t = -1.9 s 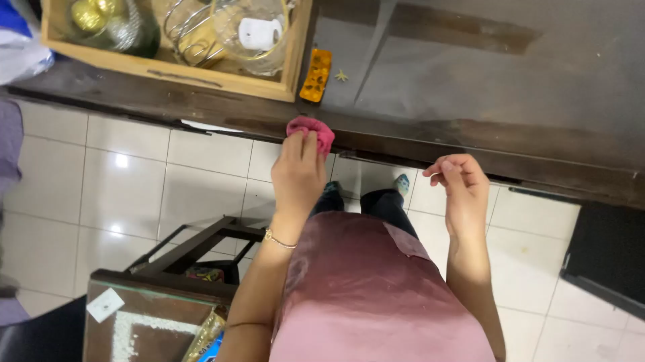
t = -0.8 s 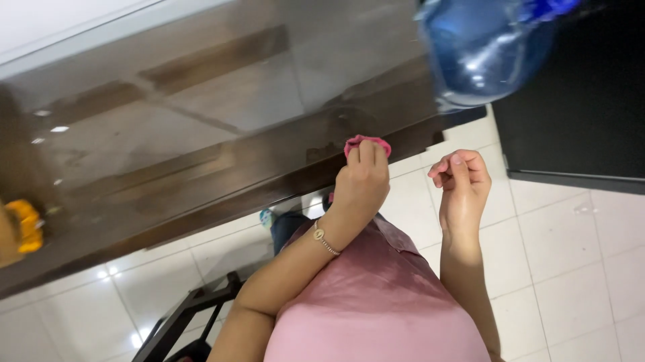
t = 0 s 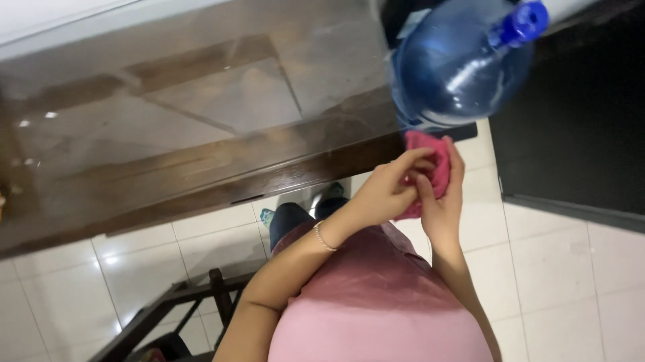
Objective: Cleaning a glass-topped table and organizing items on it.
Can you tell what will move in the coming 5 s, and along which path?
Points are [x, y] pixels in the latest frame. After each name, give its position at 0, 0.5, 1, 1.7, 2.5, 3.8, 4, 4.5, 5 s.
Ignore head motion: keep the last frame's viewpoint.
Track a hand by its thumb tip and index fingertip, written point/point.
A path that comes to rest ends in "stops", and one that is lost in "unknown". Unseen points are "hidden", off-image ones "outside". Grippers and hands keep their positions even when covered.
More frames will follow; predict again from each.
pink cleaning cloth: [427, 171] [301, 190] [211, 186] [99, 225] [206, 164] [347, 149] stops
left hand: [415, 188]/[431, 151] [262, 197]/[267, 187] [165, 245]/[169, 235] [107, 249]/[98, 241] [219, 191]/[181, 126] [341, 155]/[337, 119] [339, 158]/[334, 124] [356, 158]/[332, 138] [358, 155]/[333, 138]
right hand: [419, 176]/[446, 142] [309, 193]/[301, 170] [222, 200]/[197, 195] [113, 237]/[88, 237] [222, 166]/[224, 152] [388, 93]/[408, 110] [390, 94]/[412, 113] [390, 101]/[410, 121] [393, 113]/[414, 133]

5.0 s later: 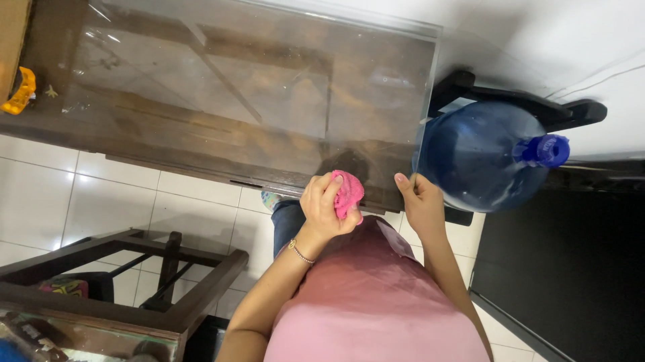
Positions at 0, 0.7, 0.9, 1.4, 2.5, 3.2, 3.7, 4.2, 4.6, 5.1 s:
pink cleaning cloth: [347, 194] [316, 199] [309, 215] [270, 224] [183, 159] [233, 90] [236, 69] [241, 178] [292, 112] [266, 108]
left hand: [355, 200]/[339, 178] [322, 198]/[294, 178] [309, 205]/[284, 196] [197, 212]/[196, 211] [129, 139]/[123, 140] [177, 121]/[169, 115] [175, 120]/[168, 115] [165, 115]/[161, 108] stops
right hand: [399, 175]/[411, 200] [396, 176]/[411, 192] [331, 212]/[337, 181] [262, 210]/[258, 176] [190, 169]/[158, 160] [214, 100]/[218, 62] [229, 67]/[217, 42] [247, 181]/[226, 176] [271, 118]/[289, 75] [265, 111]/[246, 90]

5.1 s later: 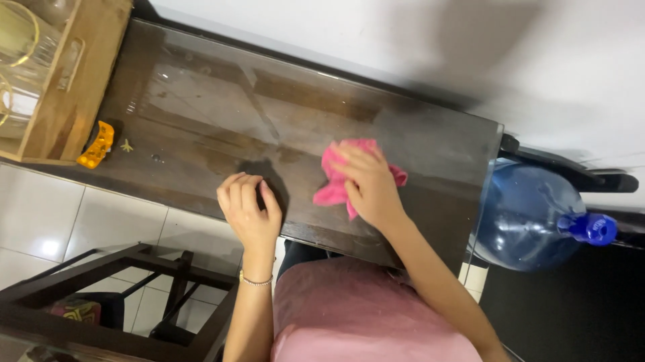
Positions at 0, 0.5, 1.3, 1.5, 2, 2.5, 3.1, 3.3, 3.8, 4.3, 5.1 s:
pink cleaning cloth: [353, 175] [407, 191] [371, 150] [381, 166] [389, 158] [388, 195] [446, 146] [424, 126] [452, 143] [351, 109] [360, 150]
left hand: [263, 181]/[261, 177] [328, 190]/[317, 173] [372, 200]/[343, 158] [372, 199]/[348, 159] [363, 194]/[346, 164] [363, 194]/[350, 167] [418, 205]/[389, 172] [423, 204]/[393, 173] [408, 200]/[374, 177] [350, 211]/[319, 202] [322, 280]/[285, 273]
right hand: [351, 178]/[334, 157] [400, 202]/[402, 173] [366, 160]/[349, 147] [376, 169]/[359, 157] [381, 154]/[372, 148] [378, 193]/[371, 193] [432, 155]/[431, 131] [413, 134]/[404, 112] [447, 148]/[434, 130] [334, 137]/[323, 93] [365, 152]/[338, 121]

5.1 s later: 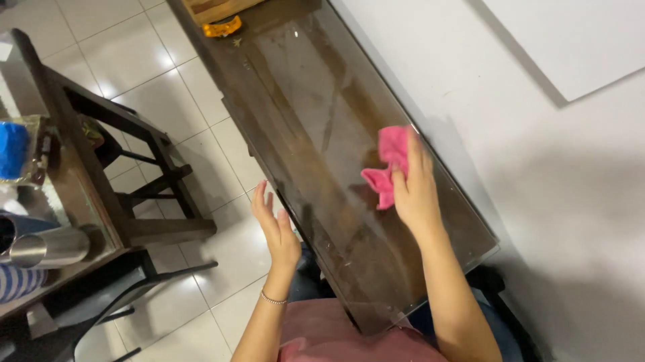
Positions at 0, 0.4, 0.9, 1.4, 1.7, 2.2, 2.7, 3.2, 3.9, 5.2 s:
pink cleaning cloth: [392, 165] [313, 163] [289, 269] [333, 258] [362, 328] [425, 285] [396, 297] [398, 295] [390, 313] [389, 298]
left hand: [280, 209]/[263, 183] [266, 223]/[253, 197] [225, 249]/[225, 214] [274, 262]/[274, 237] [319, 273]/[317, 257] [337, 279]/[337, 261] [346, 284]/[336, 260] [346, 283]/[337, 259] [345, 280]/[336, 256] [348, 288]/[358, 280]
right hand: [394, 170]/[399, 132] [286, 181]/[301, 138] [295, 271]/[280, 264] [336, 279]/[314, 262] [361, 345]/[352, 343] [417, 289]/[442, 270] [387, 306]/[389, 294] [395, 293]/[397, 293] [388, 309]/[387, 310] [389, 288]/[388, 290]

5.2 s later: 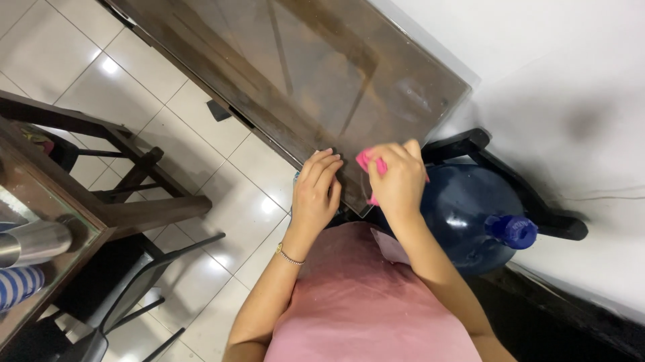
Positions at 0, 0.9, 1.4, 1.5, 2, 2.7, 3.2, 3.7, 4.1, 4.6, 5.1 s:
pink cleaning cloth: [375, 169] [351, 174] [361, 179] [357, 165] [350, 162] [336, 132] [357, 205] [350, 170] [349, 172] [353, 177] [346, 163]
left hand: [334, 176]/[339, 163] [298, 178]/[298, 161] [308, 171]/[309, 159] [311, 171]/[312, 161] [314, 170]/[314, 156] [309, 170]/[302, 152] [298, 169]/[287, 150] [306, 171]/[282, 144] [305, 169]/[281, 143] [312, 173]/[289, 148] [310, 170]/[301, 150]
right hand: [372, 160]/[372, 161] [344, 204]/[329, 189] [349, 195]/[342, 172] [347, 177]/[338, 157] [338, 167]/[330, 148] [324, 133]/[318, 116] [347, 221]/[337, 214] [332, 176]/[316, 152] [337, 181]/[322, 158] [342, 187]/[326, 165] [333, 170]/[319, 149]

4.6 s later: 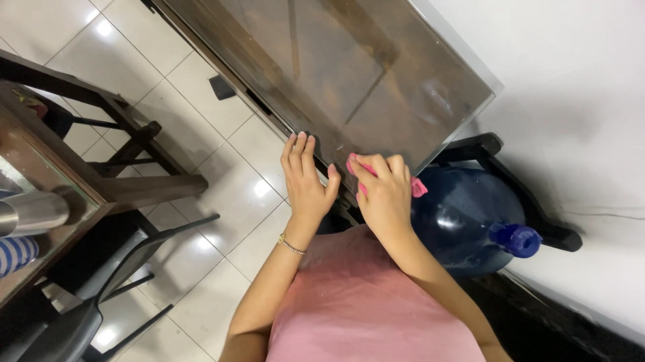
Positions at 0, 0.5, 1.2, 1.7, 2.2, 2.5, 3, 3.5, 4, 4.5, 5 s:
pink cleaning cloth: [375, 175] [368, 160] [381, 189] [376, 200] [425, 168] [446, 142] [474, 122] [453, 99] [412, 159] [390, 122] [339, 165]
left hand: [331, 166]/[311, 138] [330, 162]/[323, 141] [329, 160]/[322, 141] [329, 159]/[320, 141] [374, 172]/[367, 141] [384, 163]/[378, 132] [390, 153]/[384, 118] [391, 150]/[383, 115] [385, 167]/[383, 129] [318, 150]/[278, 126] [302, 157]/[270, 129]
right hand: [362, 183]/[349, 159] [354, 165]/[343, 142] [370, 183]/[358, 166] [361, 204]/[352, 188] [415, 165]/[411, 147] [441, 140]/[440, 120] [464, 116]/[463, 94] [431, 95]/[426, 71] [418, 161]/[399, 140] [353, 113]/[395, 64] [314, 173]/[294, 143]

